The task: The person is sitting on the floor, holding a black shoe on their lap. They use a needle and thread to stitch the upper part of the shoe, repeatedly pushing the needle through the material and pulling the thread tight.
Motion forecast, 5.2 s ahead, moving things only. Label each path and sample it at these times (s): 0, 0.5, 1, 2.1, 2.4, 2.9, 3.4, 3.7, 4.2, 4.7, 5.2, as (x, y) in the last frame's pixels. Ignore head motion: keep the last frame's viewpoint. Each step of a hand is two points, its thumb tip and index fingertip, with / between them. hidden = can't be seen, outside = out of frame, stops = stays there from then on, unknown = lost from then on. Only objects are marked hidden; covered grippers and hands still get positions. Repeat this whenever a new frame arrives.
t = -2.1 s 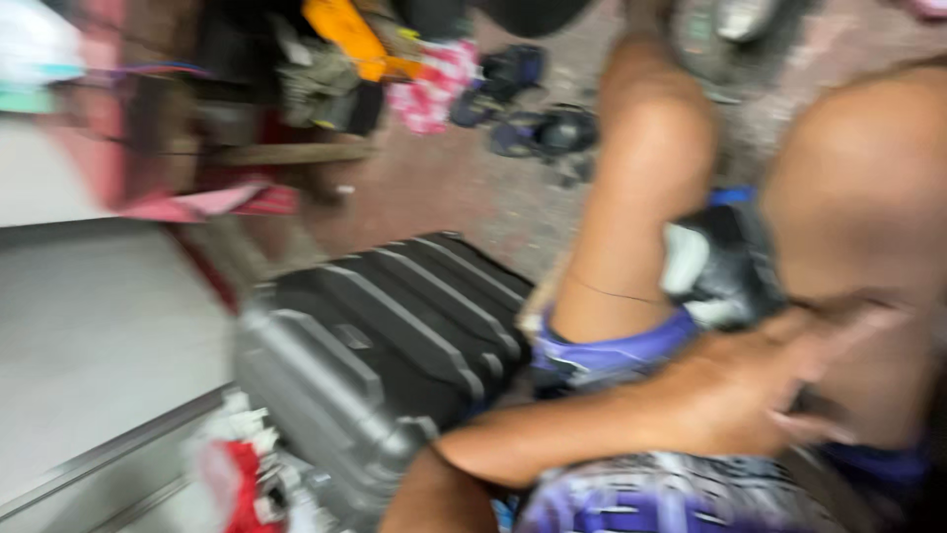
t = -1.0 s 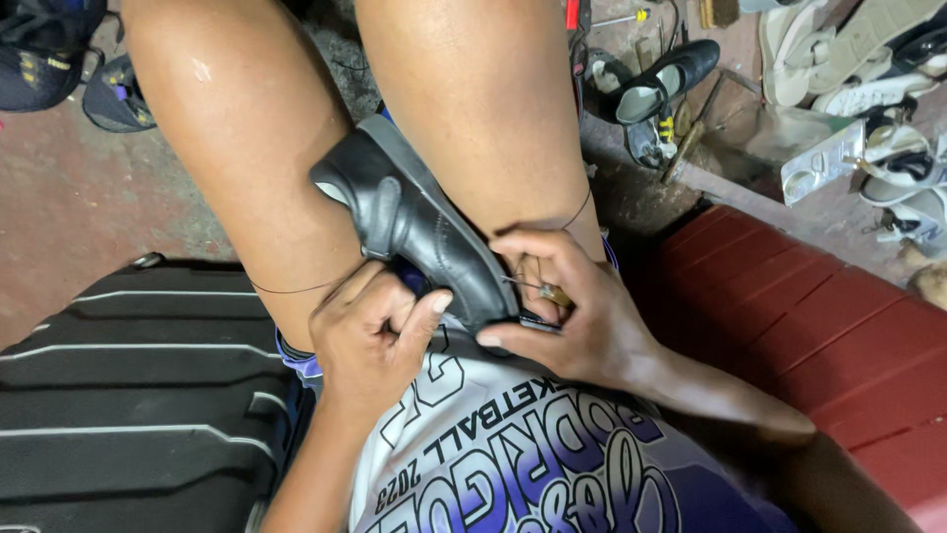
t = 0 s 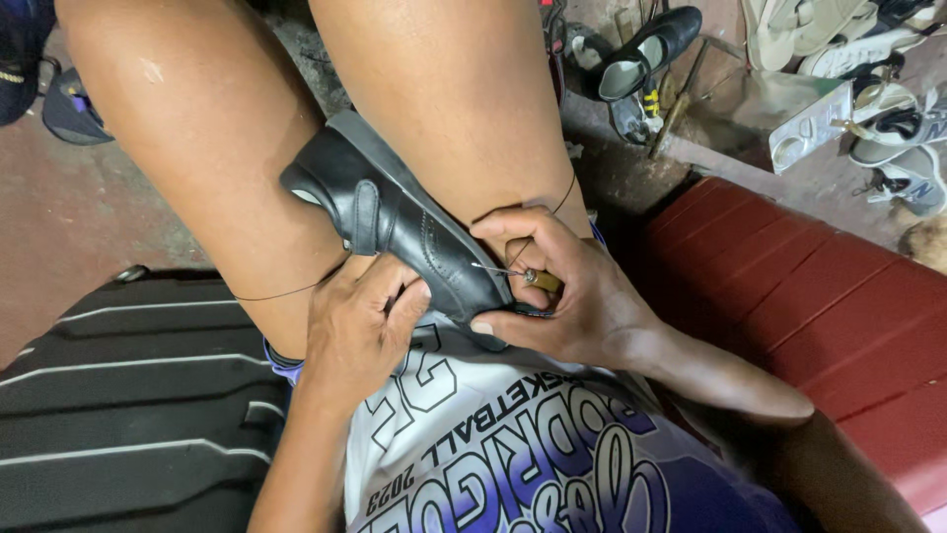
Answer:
black leather strap shoe: (402, 225) (402, 225) (398, 226) (395, 234) (386, 221) (387, 224) (395, 227) (391, 222) (385, 217) (402, 216) (405, 214)
stitching awl: (534, 277) (517, 286) (541, 271) (544, 278) (530, 287) (512, 299) (500, 280) (493, 271) (511, 264) (528, 258) (543, 260)
black thread: (281, 293) (277, 297) (263, 302) (285, 305) (295, 295) (295, 295) (295, 295) (295, 295) (295, 295) (295, 345) (521, 203)
left hand: (424, 283)/(416, 279) (416, 292)/(384, 304) (321, 305)/(365, 306) (466, 292)/(449, 291) (453, 300)/(446, 286) (454, 303)/(451, 284) (465, 296)/(441, 313) (466, 291)/(429, 320) (457, 285)/(439, 296) (192, 363)/(192, 370) (319, 336)/(334, 337)
right hand: (483, 328)/(482, 230) (492, 370)/(495, 231) (507, 299)/(523, 278) (541, 236)/(525, 265) (562, 272)/(544, 261) (528, 305)/(493, 276) (554, 312)/(514, 268) (533, 280)/(508, 266) (512, 268)/(507, 265) (543, 255)/(530, 252) (547, 263)/(526, 255)

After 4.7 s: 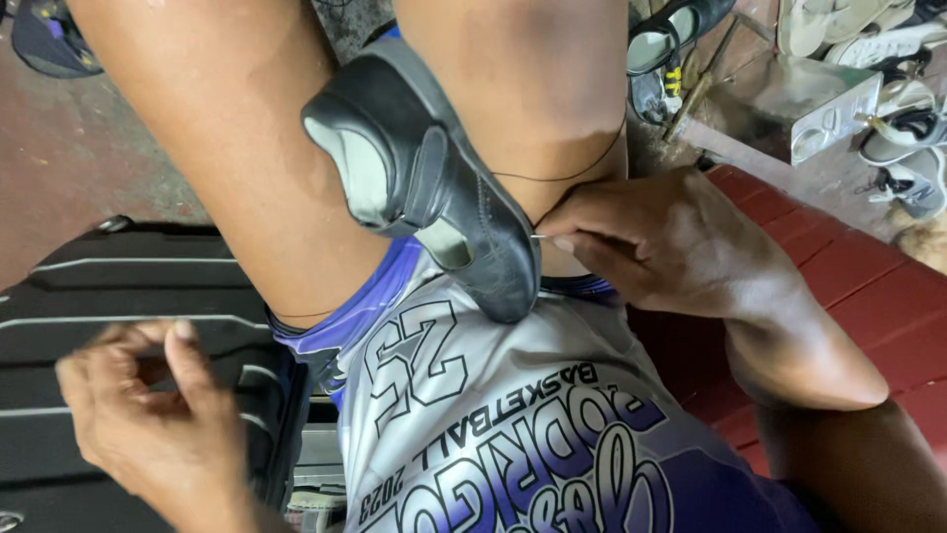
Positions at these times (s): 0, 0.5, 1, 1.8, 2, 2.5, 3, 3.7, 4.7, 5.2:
black leather strap shoe: (429, 181) (432, 177) (408, 183) (399, 176) (402, 178) (409, 184) (404, 163) (392, 177) (418, 164) (405, 183)
stitching awl: (555, 237) (572, 240) (541, 248) (525, 234) (536, 228) (612, 198) (579, 245) (667, 280) (609, 269) (581, 264)
black thread: (299, 314) (566, 174) (557, 174) (546, 170) (551, 170) (548, 173) (573, 154) (632, 195) (565, 172) (586, 141)
left hand: (182, 327)/(182, 335) (329, 305)/(344, 308) (436, 248)/(422, 265) (432, 259)/(421, 273) (438, 253)/(424, 272) (439, 269)/(431, 254) (551, 244)/(546, 222) (492, 292)/(514, 218) (554, 299)/(499, 111) (392, 293)/(376, 269)
right hand: (572, 234)/(558, 231) (576, 244)/(554, 233) (547, 255)/(537, 240) (561, 245)/(566, 233) (529, 252)/(600, 240) (617, 209)/(674, 202) (572, 252)/(645, 232) (621, 307)/(624, 307) (631, 276)/(588, 222) (525, 313)/(527, 222)

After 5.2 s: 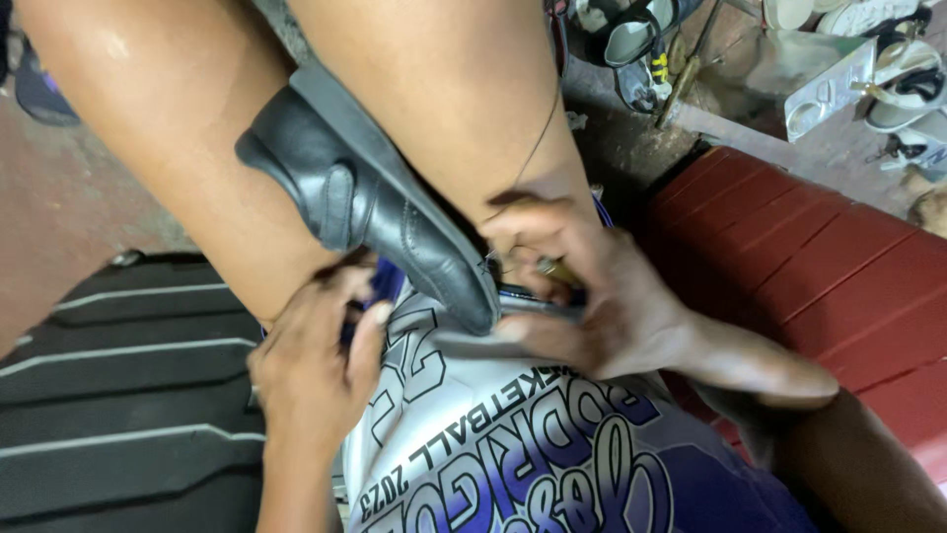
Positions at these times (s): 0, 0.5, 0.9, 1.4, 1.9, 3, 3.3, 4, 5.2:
black leather strap shoe: (373, 200) (402, 184) (385, 185) (390, 193) (380, 194) (383, 196) (388, 190) (398, 200) (383, 198)
stitching awl: (549, 266) (551, 248) (527, 247) (531, 261) (543, 241) (550, 249) (575, 211) (553, 212) (508, 264)
black thread: (536, 148) (320, 282) (264, 269) (274, 272) (290, 285) (281, 282) (278, 273) (290, 281) (286, 272)
left hand: (375, 305)/(357, 283) (200, 312)/(198, 355) (386, 281)/(390, 261) (428, 260)/(402, 267) (209, 311)/(203, 350) (417, 264)/(423, 252) (439, 250)/(429, 259) (428, 284)/(422, 284) (460, 271)/(458, 259)
right hand: (499, 317)/(494, 229) (484, 281)/(492, 207) (469, 287)/(474, 204) (508, 316)/(513, 183) (466, 331)/(492, 190) (512, 268)/(531, 249) (560, 225)/(571, 257) (522, 217)/(533, 245) (546, 271)/(499, 240)

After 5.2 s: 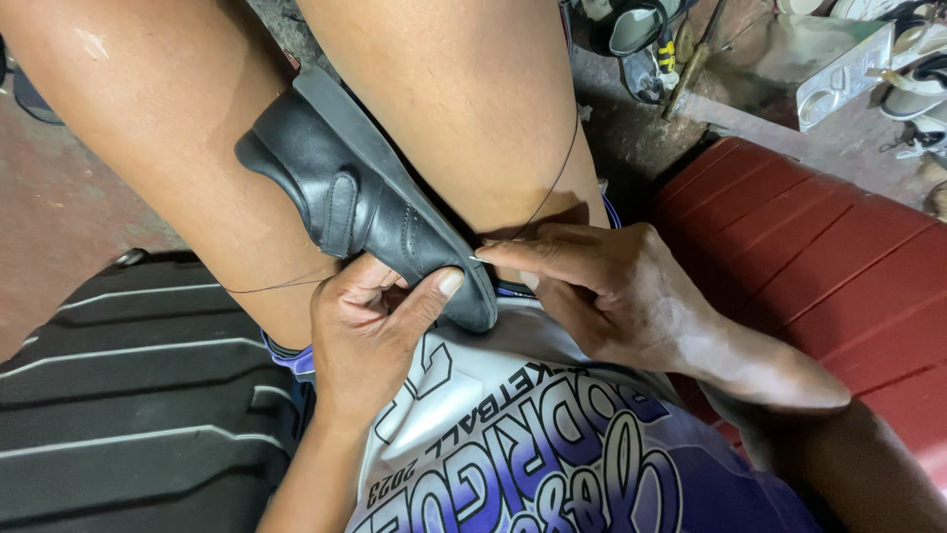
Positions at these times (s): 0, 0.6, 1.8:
black leather strap shoe: (373, 204) (377, 201) (437, 189)
stitching awl: (503, 269) (478, 247) (611, 210)
black thread: (274, 286) (274, 286) (235, 338)
left hand: (454, 277)/(451, 265) (461, 271)/(421, 306) (377, 307)/(370, 308)
right hand: (543, 275)/(493, 246) (527, 255)/(492, 235) (562, 229)/(541, 219)

